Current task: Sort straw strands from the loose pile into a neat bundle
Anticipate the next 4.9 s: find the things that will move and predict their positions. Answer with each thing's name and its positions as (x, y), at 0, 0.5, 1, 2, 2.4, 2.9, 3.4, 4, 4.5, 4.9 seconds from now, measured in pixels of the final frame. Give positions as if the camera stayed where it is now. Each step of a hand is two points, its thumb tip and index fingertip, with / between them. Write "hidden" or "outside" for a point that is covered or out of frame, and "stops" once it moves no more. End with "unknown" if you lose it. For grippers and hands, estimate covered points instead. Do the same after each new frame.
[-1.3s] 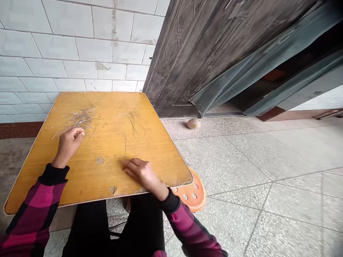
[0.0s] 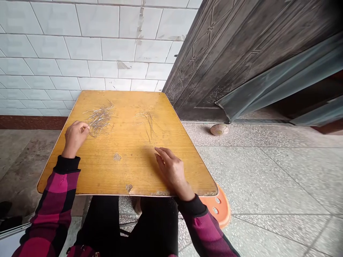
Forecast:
thin straw strand: (93, 123) (82, 118) (83, 122) (116, 145) (121, 149) (125, 152) (121, 148) (129, 157) (142, 177) (141, 179)
left hand: (88, 128)/(89, 130) (73, 120)/(74, 120) (70, 118)/(70, 120) (116, 140)/(113, 140) (120, 145)/(117, 145) (123, 148)/(120, 151) (119, 144)/(116, 148) (125, 149)/(121, 152) (141, 159)/(135, 160) (138, 159)/(133, 159)
right hand: (158, 154)/(153, 148) (156, 156)/(150, 151) (144, 154)/(138, 149) (138, 149)/(133, 144) (132, 159)/(126, 157) (126, 149)/(125, 152) (140, 149)/(135, 141) (140, 175)/(136, 169) (145, 200)/(141, 207) (151, 216)/(149, 224)

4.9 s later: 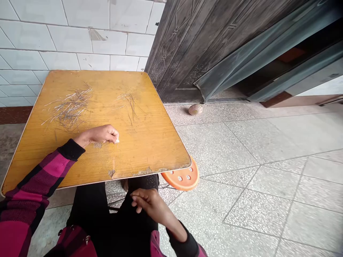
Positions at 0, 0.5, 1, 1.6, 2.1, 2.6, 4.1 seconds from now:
thin straw strand: (122, 163) (124, 160) (124, 164) (119, 155) (121, 152) (126, 149) (121, 138)
left hand: (119, 144)/(113, 145) (122, 143)/(116, 146) (118, 141)/(113, 144) (117, 135)/(112, 138) (117, 126)/(114, 134) (115, 130)/(117, 130) (125, 135)/(119, 143)
right hand: (133, 195)/(132, 201) (119, 151)/(119, 153) (118, 153)/(118, 157) (122, 174)/(122, 183) (127, 174)/(126, 179) (131, 161)/(130, 162) (120, 145)/(118, 149)

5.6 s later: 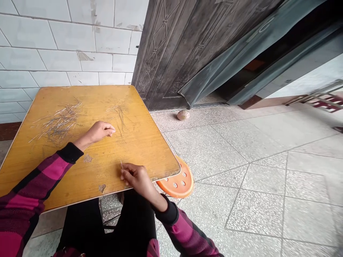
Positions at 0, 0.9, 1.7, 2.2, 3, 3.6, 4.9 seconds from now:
thin straw strand: (119, 156) (119, 133) (122, 119) (122, 119) hidden hidden hidden
left hand: (114, 131)/(113, 133) (109, 126)/(107, 127) (111, 114)/(110, 116) (116, 107)/(117, 110) (75, 110)/(76, 111) (46, 150)/(46, 153) (79, 142)/(78, 140)
right hand: (121, 170)/(118, 170) (118, 150)/(119, 149) (130, 151)/(125, 146) (132, 145)/(128, 143) (133, 147)/(130, 146) (131, 147)/(129, 146) (102, 144)/(103, 146)

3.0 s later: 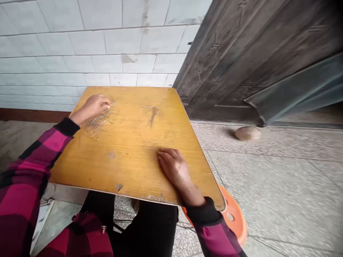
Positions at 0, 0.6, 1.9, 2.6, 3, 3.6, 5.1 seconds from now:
thin straw strand: hidden hidden (111, 137) (115, 137) (119, 144) (114, 141) (124, 163)
thin bent straw strand: hidden hidden (102, 143) hidden hidden (117, 145) (118, 146)
left hand: (110, 107)/(110, 107) (82, 136)/(81, 139) (107, 136)/(107, 134) (108, 135)/(107, 137) (116, 135)/(119, 137) (109, 132)/(108, 136) (108, 133)/(103, 137)
right hand: (160, 156)/(157, 154) (158, 154)/(156, 153) (127, 144)/(128, 146) (130, 141)/(129, 140) (127, 149)/(126, 149) (129, 144)/(130, 135) (133, 183)/(132, 193)

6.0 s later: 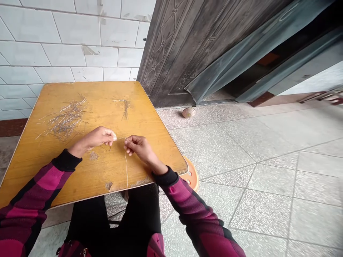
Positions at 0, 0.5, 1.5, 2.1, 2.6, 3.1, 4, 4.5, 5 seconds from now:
thin straw strand: (126, 160) (126, 149) (121, 144) stops
thin bent straw strand: (107, 148) (107, 149) hidden (101, 146) (104, 144) (104, 141) (108, 150) (104, 163) (115, 157)
left hand: (115, 140)/(114, 143) (108, 131)/(109, 130) unknown
right hand: (124, 142)/(126, 145) (123, 128)/(126, 131) (126, 137)/(125, 138) (123, 137)/(121, 135) (116, 143)/(112, 138) (112, 145)/(107, 141) (120, 162)/(117, 163) (117, 192)/(115, 198) (112, 153)/(113, 150)

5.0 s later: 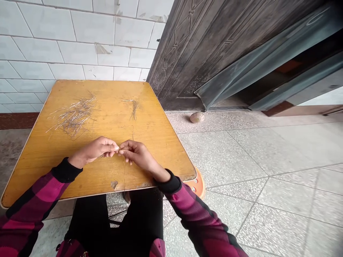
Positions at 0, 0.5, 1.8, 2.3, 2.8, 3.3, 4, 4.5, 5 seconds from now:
thin bent straw strand: (123, 156) (120, 152) (121, 162) (122, 159) (129, 149) (132, 143) (128, 136) (126, 135) (134, 141)
left hand: (118, 148)/(114, 154) (115, 142)/(113, 147) (111, 137)/(111, 140) (111, 138)/(112, 139) (113, 140)/(116, 136) (119, 130)/(121, 128) (119, 112)/(121, 113) (118, 112)/(120, 114) (129, 124)/(129, 127)
right hand: (121, 151)/(121, 148) (116, 147)/(116, 148) (123, 145)/(121, 139) (125, 144)/(121, 136) (134, 128)/(132, 129) (132, 127)/(129, 128) (127, 129)/(126, 133) (126, 140)/(120, 138) (135, 157)/(134, 146)

